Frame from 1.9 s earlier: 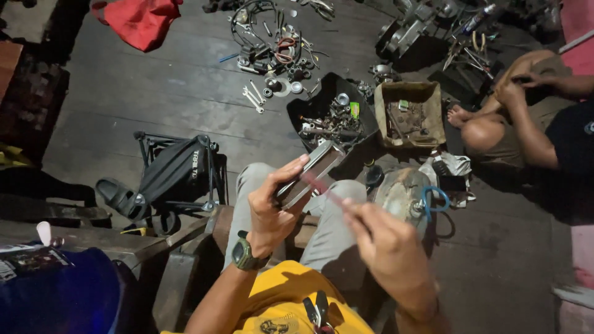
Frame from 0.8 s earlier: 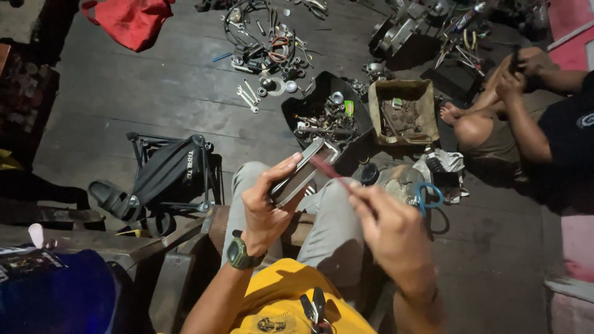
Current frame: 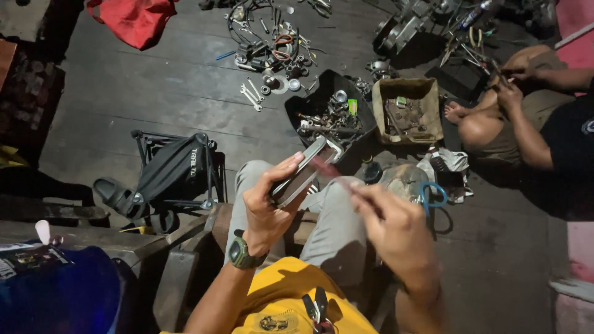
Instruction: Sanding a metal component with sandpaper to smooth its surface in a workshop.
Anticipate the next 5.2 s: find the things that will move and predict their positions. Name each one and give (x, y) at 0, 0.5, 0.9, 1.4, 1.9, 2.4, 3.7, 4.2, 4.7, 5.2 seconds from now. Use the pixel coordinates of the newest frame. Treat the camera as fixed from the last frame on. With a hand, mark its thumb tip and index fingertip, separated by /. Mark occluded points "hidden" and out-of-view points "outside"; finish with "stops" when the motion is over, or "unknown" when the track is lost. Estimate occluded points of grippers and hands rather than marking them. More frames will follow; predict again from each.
flat oblong metal component: (305, 172) (303, 172) (304, 173) (295, 172) (273, 179) (264, 180) (260, 183) (278, 183) (248, 189) (158, 283)
dark red toothbrush: (343, 183) (319, 201) (344, 182) (320, 201) (305, 202) (298, 201) (296, 206) (308, 208) (297, 193) (226, 237)
left hand: (310, 191)/(297, 170) (308, 192)/(294, 169) (307, 191)/(294, 170) (304, 193)/(288, 171) (284, 197)/(266, 174) (275, 200)/(257, 177) (272, 201)/(251, 180) (289, 202)/(272, 181) (263, 208)/(237, 189) (190, 286)/(140, 294)
right hand: (353, 206)/(353, 191) (341, 214)/(338, 199) (352, 206)/(352, 191) (340, 216)/(337, 202) (327, 217)/(324, 199) (324, 213)/(320, 199) (320, 217)/(317, 202) (329, 223)/(328, 208) (317, 213)/(314, 201) (259, 237)/(253, 232)

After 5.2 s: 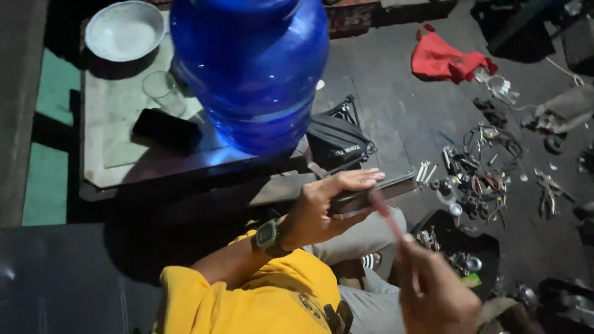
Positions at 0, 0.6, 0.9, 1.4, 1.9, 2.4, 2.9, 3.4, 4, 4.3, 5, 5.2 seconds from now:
flat oblong metal component: (374, 195) (361, 196) (362, 197) (353, 192) (336, 188) (340, 200) (393, 235) (412, 253) (438, 245) (442, 237) (437, 246) (439, 245)
dark red toothbrush: (394, 227) (394, 224) (405, 213) (400, 205) (385, 201) (391, 220) (404, 273) (423, 297) (420, 287) (421, 277) (447, 297) (425, 284)
left hand: (371, 217)/(370, 186) (363, 218)/(356, 188) (361, 219)/(358, 186) (353, 215)/(348, 184) (334, 212)/(329, 182) (334, 225)/(335, 195) (379, 251)/(393, 224) (400, 269)/(415, 244) (421, 263)/(442, 236) (423, 254)/(444, 230) (424, 259)/(442, 239) (423, 258)/(440, 237)
right hand: (407, 256)/(410, 249) (409, 250)/(413, 242) (415, 241)/(419, 237) (422, 223)/(417, 224) (409, 215)/(404, 218) (410, 249)/(407, 237) (401, 302)/(410, 291) (411, 322)/(422, 312) (416, 309)/(426, 301) (422, 303)/(431, 297) (434, 317)/(447, 311) (423, 311)/(436, 302)

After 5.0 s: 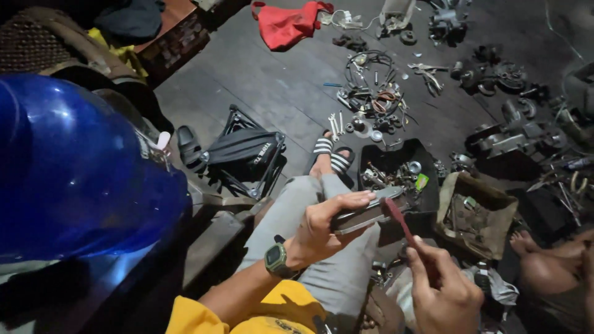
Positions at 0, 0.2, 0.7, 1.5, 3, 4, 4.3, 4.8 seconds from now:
dark red toothbrush: (407, 234) (385, 238) (380, 237) (403, 239) (379, 246) (398, 239) (392, 246) (374, 247)
right hand: (409, 259)/(414, 246) (399, 262)/(402, 247) (388, 265)/(391, 249) (404, 263)/(408, 248) (394, 269)/(397, 254) (404, 264)/(409, 250) (398, 269)/(404, 254) (387, 269)/(389, 252)

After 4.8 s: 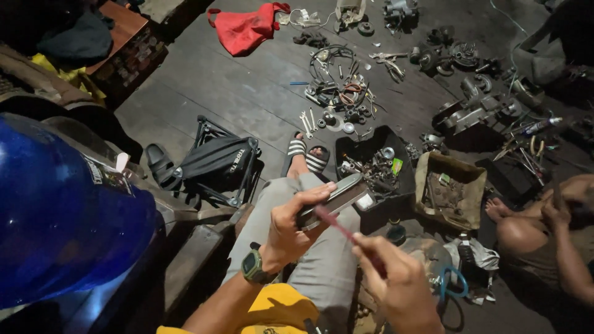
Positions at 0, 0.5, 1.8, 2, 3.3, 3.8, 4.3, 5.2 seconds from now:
flat oblong metal component: (332, 201) (334, 204) (343, 206) (350, 208) (344, 212) (345, 213) (346, 212) (349, 210)
dark red toothbrush: (349, 235) (374, 221) (455, 192) (416, 221) (371, 239) (374, 237) (396, 225) (380, 233)
left hand: (334, 221)/(328, 198) (335, 222)/(329, 197) (347, 222)/(339, 201) (352, 224)/(345, 203) (348, 230)/(338, 210) (348, 229)/(341, 209) (349, 228)/(342, 208) (350, 226)/(344, 205)
right hand: (363, 254)/(363, 237) (375, 246)/(377, 230) (458, 212)/(463, 202) (420, 240)/(420, 222) (388, 256)/(389, 244) (384, 257)/(388, 245) (394, 248)/(397, 237) (385, 256)/(389, 241)

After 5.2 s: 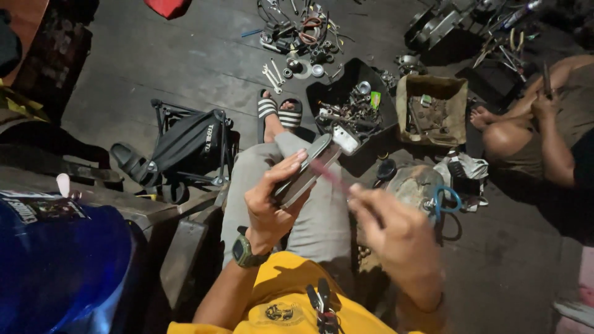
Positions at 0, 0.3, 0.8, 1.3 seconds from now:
dark red toothbrush: (343, 187) (351, 185) (361, 175) (335, 191)
right hand: (353, 210)/(354, 194) (357, 208)/(357, 192) (364, 202)/(365, 184) (353, 212)/(354, 195)

